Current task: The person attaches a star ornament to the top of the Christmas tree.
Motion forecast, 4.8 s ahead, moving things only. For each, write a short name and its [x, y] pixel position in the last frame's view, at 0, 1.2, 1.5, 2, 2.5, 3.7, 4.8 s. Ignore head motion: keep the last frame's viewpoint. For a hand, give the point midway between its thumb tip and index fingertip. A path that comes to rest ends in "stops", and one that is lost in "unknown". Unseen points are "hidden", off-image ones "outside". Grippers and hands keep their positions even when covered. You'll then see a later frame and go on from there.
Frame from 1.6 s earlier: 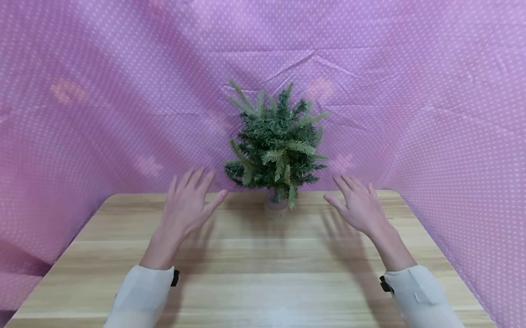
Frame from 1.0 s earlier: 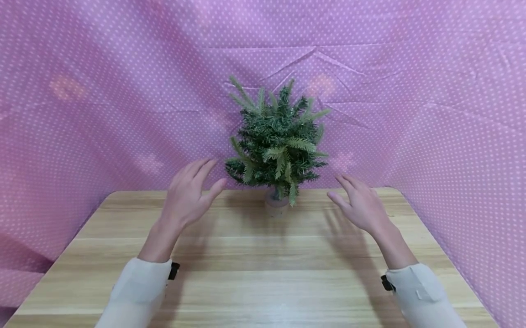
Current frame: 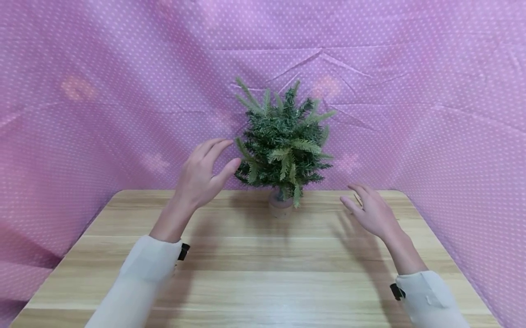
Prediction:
left hand: [232, 151] [244, 143] [248, 140] [255, 135] [259, 135] [267, 136] [270, 137]
right hand: [341, 190] [349, 194] [350, 196] [354, 198] [360, 202] [372, 205] [374, 215]

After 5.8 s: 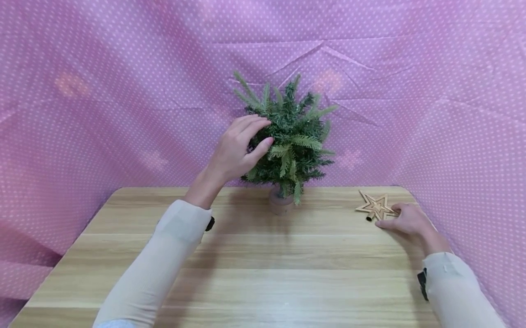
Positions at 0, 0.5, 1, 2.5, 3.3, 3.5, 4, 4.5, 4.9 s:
gold star tree topper: [376, 207] [378, 209] [378, 206] [373, 186] [369, 179] [370, 176] [369, 168] [369, 162] [368, 158]
right hand: [380, 215] [383, 215] [382, 215] [376, 196] [372, 187] [372, 186] [370, 179] [370, 173] [370, 170]

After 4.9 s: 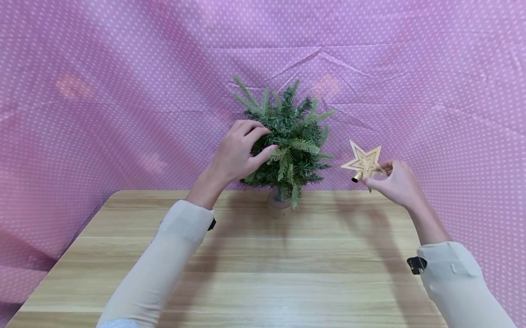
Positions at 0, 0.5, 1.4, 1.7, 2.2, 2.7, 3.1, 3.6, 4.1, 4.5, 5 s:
gold star tree topper: [364, 161] [363, 155] [358, 146] [358, 143] [356, 136] [356, 130] [354, 126] [351, 121] [346, 115] [344, 108] [340, 101]
right hand: [366, 173] [364, 167] [360, 159] [360, 156] [358, 150] [357, 143] [355, 139] [353, 135] [347, 129] [345, 123] [341, 115]

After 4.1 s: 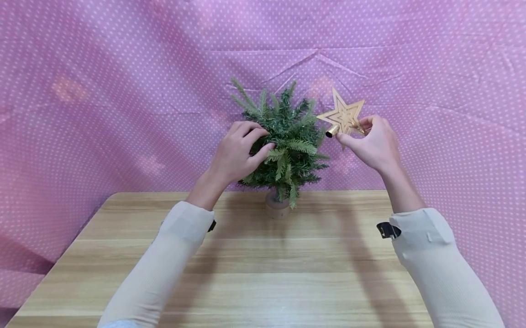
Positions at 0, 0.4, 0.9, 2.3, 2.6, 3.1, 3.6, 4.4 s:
gold star tree topper: [343, 116] [341, 110] [337, 102] [319, 80] [317, 75] [312, 69] [307, 67] [303, 64]
right hand: [344, 129] [341, 124] [338, 116] [321, 95] [319, 89] [312, 83] [309, 80] [308, 73]

